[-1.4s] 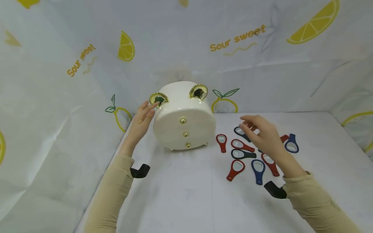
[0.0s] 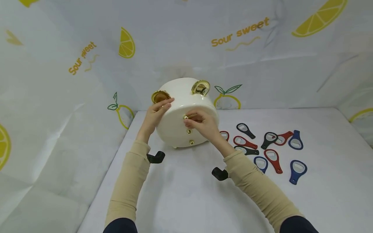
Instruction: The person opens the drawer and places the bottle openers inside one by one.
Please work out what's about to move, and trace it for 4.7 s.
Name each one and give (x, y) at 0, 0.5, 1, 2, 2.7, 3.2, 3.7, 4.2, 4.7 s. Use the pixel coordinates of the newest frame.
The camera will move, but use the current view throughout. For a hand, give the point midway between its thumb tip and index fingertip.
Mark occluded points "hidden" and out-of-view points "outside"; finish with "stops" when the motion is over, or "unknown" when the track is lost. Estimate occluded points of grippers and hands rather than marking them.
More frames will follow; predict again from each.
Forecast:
cream arched drawer with gold knob: (185, 115) (187, 116) (188, 121) (191, 131) stops
right hand: (190, 119) (191, 123) (194, 133) (199, 150) (213, 148) (251, 152) (265, 170) (272, 177) (278, 179)

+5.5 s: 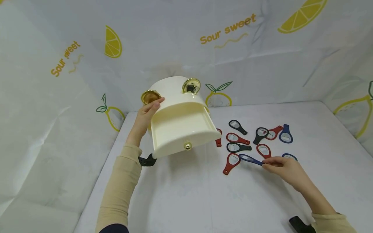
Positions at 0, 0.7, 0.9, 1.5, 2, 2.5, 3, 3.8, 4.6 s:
blue bottle opener: (251, 159) (257, 147) (260, 142) (251, 122) (219, 115) (192, 124) (177, 132) (169, 132) (170, 133)
right hand: (267, 165) (278, 149) (283, 143) (274, 125) (241, 114) (208, 118) (191, 126) (183, 127) (189, 117)

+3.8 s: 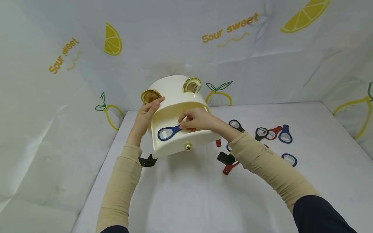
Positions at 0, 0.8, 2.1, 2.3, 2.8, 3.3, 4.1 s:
red bottle opener: (266, 155) (266, 155) (266, 155) (266, 155) (266, 155) (266, 153) (267, 146)
right hand: (184, 126) (190, 117) (272, 134) (277, 140) (277, 159) (278, 166) (284, 147)

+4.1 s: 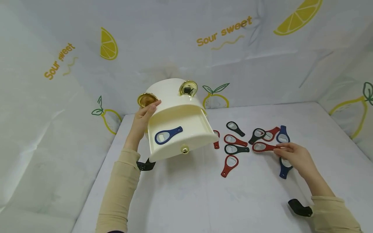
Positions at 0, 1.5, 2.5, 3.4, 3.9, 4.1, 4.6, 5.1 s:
red bottle opener: (264, 148) (230, 118) (190, 118) (171, 123) stops
right hand: (280, 148) (252, 117) (202, 115) (187, 118) (188, 118) (188, 118) (204, 115) (225, 129)

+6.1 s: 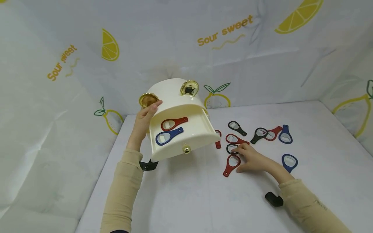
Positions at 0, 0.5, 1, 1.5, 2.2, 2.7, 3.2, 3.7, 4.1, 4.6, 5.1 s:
red bottle opener: (232, 164) (232, 165) (234, 167) (235, 163) (230, 130) (211, 116) (198, 121) (194, 125) stops
right hand: (238, 162) (238, 163) (240, 167) (243, 163) (240, 129) (220, 116) (206, 120) (200, 124) (200, 120) (201, 118) (206, 118)

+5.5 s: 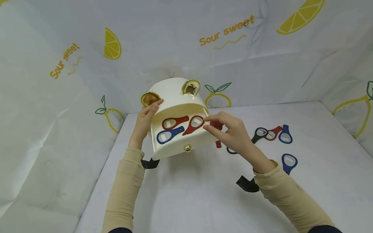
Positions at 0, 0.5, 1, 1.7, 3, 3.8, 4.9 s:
cream arched drawer with gold knob: (183, 132) (183, 132) (183, 132) (182, 129) (177, 116) stops
right hand: (210, 126) (201, 143) (193, 152) (189, 146) (182, 120) (187, 125) (186, 138)

